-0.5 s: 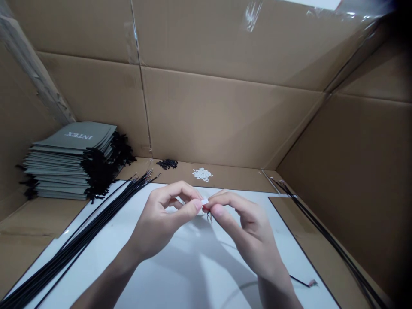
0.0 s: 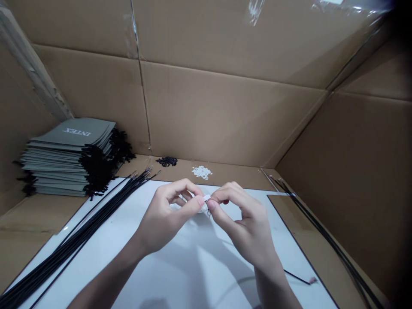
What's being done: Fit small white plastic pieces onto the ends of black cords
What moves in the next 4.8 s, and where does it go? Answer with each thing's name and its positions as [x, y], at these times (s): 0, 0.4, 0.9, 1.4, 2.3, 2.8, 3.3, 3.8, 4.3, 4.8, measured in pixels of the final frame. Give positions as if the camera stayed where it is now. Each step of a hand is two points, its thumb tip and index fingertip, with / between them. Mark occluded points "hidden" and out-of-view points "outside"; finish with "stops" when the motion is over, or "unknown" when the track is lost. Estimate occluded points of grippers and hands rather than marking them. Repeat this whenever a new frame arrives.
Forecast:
black cord with wire ends: [289, 274] [281, 270] [279, 265] [282, 268] [285, 279] [280, 277] [285, 277] [282, 278] [293, 280] [294, 281]
small white plastic connector: [206, 198] [205, 197] [203, 195] [206, 196] [209, 214] [208, 220] [209, 218] [210, 209] [210, 208] [211, 212]
left hand: [206, 196]/[205, 204] [206, 196]/[203, 190] [206, 198]/[190, 183] [210, 195]/[190, 184] [217, 224]/[201, 203] [213, 224]/[195, 208] [211, 224]/[193, 206] [211, 207]/[211, 210] [210, 205]/[210, 212] [214, 209]/[214, 211]
right hand: [210, 201]/[212, 211] [209, 200]/[209, 211] [210, 198]/[208, 207] [212, 200]/[211, 209] [212, 215]/[217, 228] [212, 219]/[213, 230] [213, 217]/[212, 229] [213, 210]/[215, 222] [215, 209]/[214, 217] [217, 212]/[216, 222]

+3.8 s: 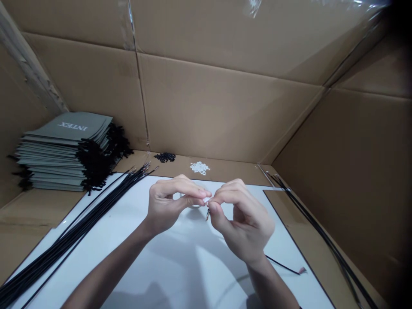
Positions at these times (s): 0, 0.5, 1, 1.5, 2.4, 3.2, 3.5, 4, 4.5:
black cord with wire ends: [272, 260] [282, 262] [283, 263] [297, 274] [295, 269] [289, 263] [279, 259] [286, 270] [265, 258]
small white plastic connector: [207, 200] [207, 200] [207, 203] [209, 206] [206, 204] [205, 201] [206, 196] [200, 189] [197, 184]
left hand: [207, 199]/[207, 201] [207, 197]/[206, 203] [210, 200]/[210, 203] [210, 203]/[209, 208] [205, 198]/[205, 204] [205, 199]/[205, 190] [204, 191]/[182, 177] [199, 185]/[178, 171] [194, 180]/[179, 168]
right hand: [209, 201]/[211, 212] [211, 201]/[210, 207] [213, 204]/[212, 212] [212, 208]/[213, 218] [213, 202]/[213, 215] [209, 204]/[207, 212] [208, 197]/[210, 209] [203, 195]/[203, 202] [194, 195]/[200, 195]

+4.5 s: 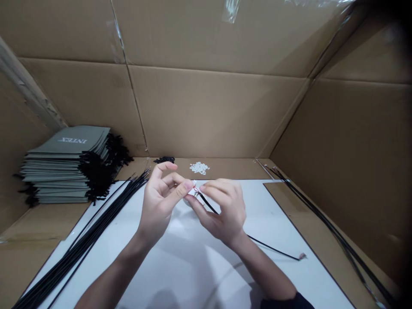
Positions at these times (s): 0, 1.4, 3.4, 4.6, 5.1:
black cord with wire ends: [259, 242] [272, 245] [252, 233] [261, 231] [221, 226]
small white plastic connector: [194, 183] [200, 193] [193, 203] [200, 202] [201, 194]
left hand: [191, 179]/[176, 170] [196, 188]/[180, 175] [182, 227]/[169, 208] [199, 199]/[198, 209] [201, 194]/[201, 201]
right hand: [193, 193]/[197, 192] [206, 199]/[211, 214] [195, 205]/[196, 214] [203, 206]/[201, 216] [200, 196]/[200, 204]

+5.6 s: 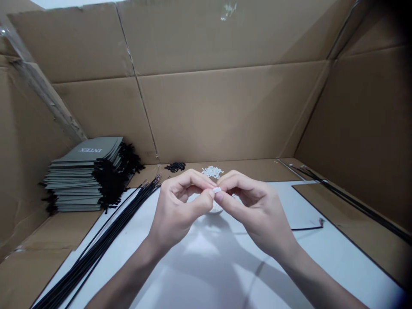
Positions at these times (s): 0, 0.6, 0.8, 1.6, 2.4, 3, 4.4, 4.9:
black cord with wire ends: [296, 229] [287, 227] [288, 228] [286, 227] [239, 205] [305, 220] [244, 230] [234, 218]
small white plastic connector: [217, 190] [214, 189] [217, 187] [216, 190] [221, 195] [224, 199] [227, 193] [226, 194]
left hand: [217, 192]/[216, 198] [212, 189]/[217, 193] [212, 184]/[219, 192] [214, 189]/[218, 193] [210, 194]/[226, 200] [210, 197]/[232, 204] [221, 193]/[232, 198] [218, 195]/[229, 198]
right hand: [216, 192]/[219, 204] [214, 191]/[217, 202] [215, 190]/[217, 200] [214, 192]/[217, 202] [221, 199]/[220, 197] [226, 198]/[219, 201] [227, 193]/[229, 202] [226, 197]/[227, 200]

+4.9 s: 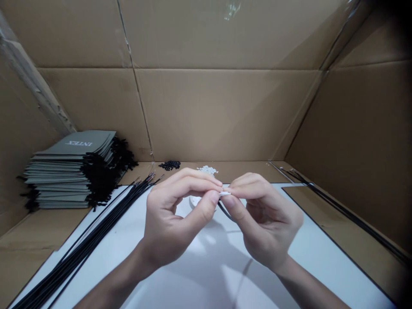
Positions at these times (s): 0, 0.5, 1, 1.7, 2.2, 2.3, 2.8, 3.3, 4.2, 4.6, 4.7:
black cord with wire ends: [231, 218] [241, 233] [241, 231] [241, 228] [236, 218] [237, 221] [235, 219] [236, 219] [246, 221] [300, 225] [300, 225]
small white plastic connector: [224, 194] [220, 197] [220, 194] [219, 188] [219, 183] [219, 183] [209, 184] [208, 182] [212, 182] [216, 185] [215, 184]
left hand: [215, 194]/[227, 198] [221, 193]/[219, 209] [220, 190]/[219, 205] [219, 188]/[217, 203] [226, 191]/[224, 198] [225, 190]/[224, 200] [211, 182]/[211, 195] [210, 180]/[211, 192] [215, 181]/[216, 192] stops
right hand: [223, 197]/[224, 200] [222, 196]/[230, 217] [222, 190]/[228, 212] [223, 188]/[227, 207] [222, 183]/[225, 199] [221, 182]/[225, 199] [209, 183]/[221, 201] [215, 181]/[219, 182] [215, 187]/[221, 200] [221, 188]/[226, 201] [223, 188]/[226, 201]

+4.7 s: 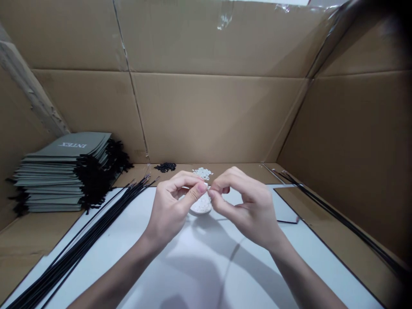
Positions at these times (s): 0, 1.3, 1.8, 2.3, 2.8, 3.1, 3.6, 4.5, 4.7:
black cord with wire ends: [282, 221] [242, 213] [247, 219] [290, 218] [284, 218] [283, 220] [276, 220] [281, 217] [219, 217]
small white plastic connector: [207, 185] [210, 200] [211, 202] [209, 194] [207, 189] [208, 190] [204, 197] [205, 191] [207, 193]
left hand: [209, 183]/[209, 192] [218, 196]/[211, 208] [217, 196]/[217, 211] [209, 189]/[212, 203] [209, 188]/[211, 201] [212, 189]/[213, 205] [212, 204]/[214, 195] [201, 189]/[204, 192] [202, 191]/[205, 194]
right hand: [214, 188]/[217, 201] [218, 204]/[215, 219] [220, 203]/[223, 221] [216, 197]/[223, 209] [213, 195]/[220, 206] [213, 194]/[219, 205] [206, 198]/[214, 211] [210, 193]/[210, 198] [212, 197]/[214, 197]

